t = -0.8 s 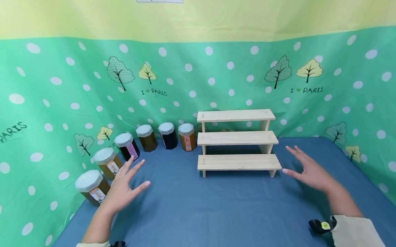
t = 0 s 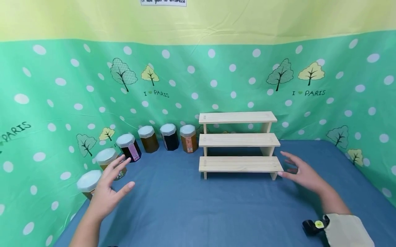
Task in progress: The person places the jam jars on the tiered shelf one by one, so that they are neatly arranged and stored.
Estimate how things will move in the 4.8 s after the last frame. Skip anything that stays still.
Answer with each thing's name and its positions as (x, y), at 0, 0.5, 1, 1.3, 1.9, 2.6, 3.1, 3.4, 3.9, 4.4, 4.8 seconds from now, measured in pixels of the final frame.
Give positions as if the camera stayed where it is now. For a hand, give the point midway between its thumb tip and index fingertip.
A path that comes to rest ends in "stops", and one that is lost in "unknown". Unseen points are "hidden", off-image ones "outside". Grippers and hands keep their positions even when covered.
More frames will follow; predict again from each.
brown jam jar with white label: (93, 187) (93, 187) (93, 187) (93, 187) (93, 187) (93, 187) (97, 188) (100, 188) (112, 186) (123, 180) (132, 177)
left hand: (129, 171) (106, 174) (89, 176) (83, 178) (76, 183) (82, 184) (83, 181) (88, 181) (102, 179) (114, 171) (123, 168)

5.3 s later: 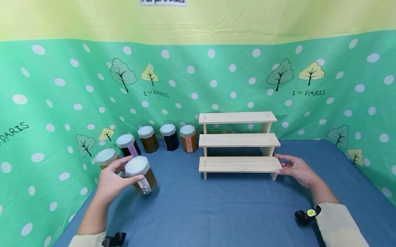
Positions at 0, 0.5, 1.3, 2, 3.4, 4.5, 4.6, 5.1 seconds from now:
brown jam jar with white label: (141, 175) (151, 172) (165, 166) (177, 158) (213, 142) (248, 124) (251, 122) (252, 110)
left hand: (133, 166) (145, 163) (160, 156) (173, 147) (211, 130) (249, 111) (252, 109) (254, 96)

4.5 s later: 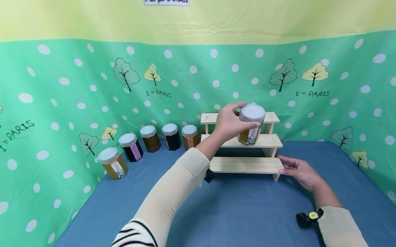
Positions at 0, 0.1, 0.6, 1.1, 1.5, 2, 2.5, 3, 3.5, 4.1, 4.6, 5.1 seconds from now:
brown jam jar with white label: (251, 125) (253, 123) (254, 110) (251, 109) (251, 109) (252, 106) (256, 104) stops
left hand: (252, 112) (255, 109) (256, 97) (251, 96) (248, 104) (247, 105) (250, 107) (254, 111) (251, 120) (245, 132) (240, 136) (230, 142)

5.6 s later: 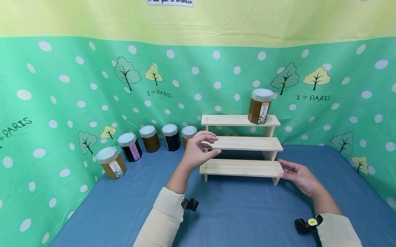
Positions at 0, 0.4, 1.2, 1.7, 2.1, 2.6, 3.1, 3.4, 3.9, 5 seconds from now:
left hand: (217, 146) (206, 148) (184, 153) (171, 153) (159, 153) (145, 153) (128, 152) (118, 151) (104, 153) (101, 156)

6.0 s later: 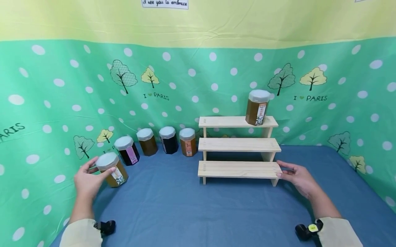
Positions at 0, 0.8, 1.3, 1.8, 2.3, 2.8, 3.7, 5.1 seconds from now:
golden jam jar with white label: (113, 170) (125, 166) (133, 164) (142, 163) (150, 161) (160, 158) (178, 153) (197, 135)
left hand: (100, 163) (114, 159) (124, 157) (133, 154) (142, 152) (153, 149) (171, 145) (193, 123)

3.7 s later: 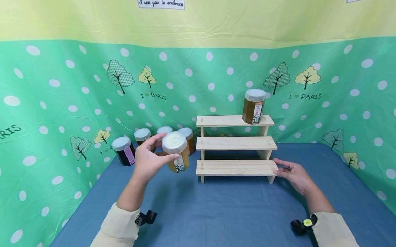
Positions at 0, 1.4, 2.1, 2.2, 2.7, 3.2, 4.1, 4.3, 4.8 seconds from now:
golden jam jar with white label: (176, 152) (195, 134) (208, 120) (210, 119) (211, 111) (212, 108) stops
left hand: (169, 144) (190, 123) (204, 108) (206, 106) (207, 99) (208, 96) (204, 104) (203, 107) (200, 115)

